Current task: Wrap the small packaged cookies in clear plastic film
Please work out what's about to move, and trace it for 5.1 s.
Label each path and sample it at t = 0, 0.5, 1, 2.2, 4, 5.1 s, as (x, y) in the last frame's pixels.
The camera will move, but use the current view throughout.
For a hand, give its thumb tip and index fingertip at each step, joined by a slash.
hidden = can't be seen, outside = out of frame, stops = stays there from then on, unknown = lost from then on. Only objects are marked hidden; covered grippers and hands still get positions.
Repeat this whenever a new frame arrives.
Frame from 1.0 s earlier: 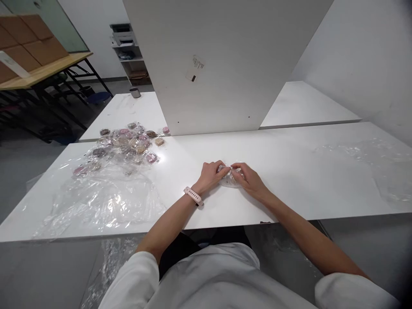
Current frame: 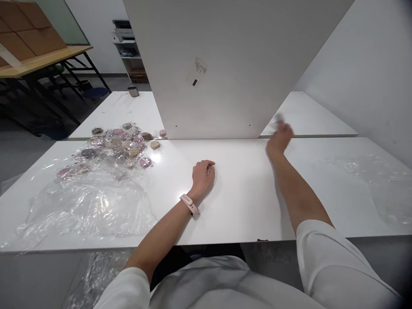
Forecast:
film-wrapped cookie bundle: (279, 122) (269, 135) (269, 135) (269, 135) hidden hidden
clear plastic film sheet: (372, 185) (383, 190) (236, 198) (222, 181) (215, 147) (193, 187)
pink packaged cookie: (145, 161) (145, 161) (145, 161) (172, 165) (204, 210) (166, 193)
left hand: (210, 170)/(214, 166) (210, 171)/(215, 168) (219, 181)/(223, 177) (171, 172)/(175, 160) (212, 223)/(212, 212) (175, 196)/(172, 186)
right hand: (278, 133)/(282, 124) (319, 158)/(322, 155) (250, 234)/(237, 220) (227, 179)/(223, 171) (196, 49)/(203, 66) (217, 219)/(213, 218)

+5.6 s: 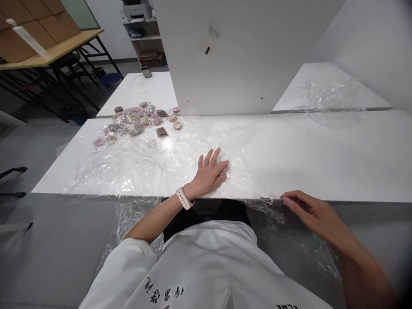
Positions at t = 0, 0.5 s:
left hand: (226, 177)/(231, 165) (230, 187)/(235, 166)
right hand: (282, 201)/(279, 204) (253, 204)/(260, 212)

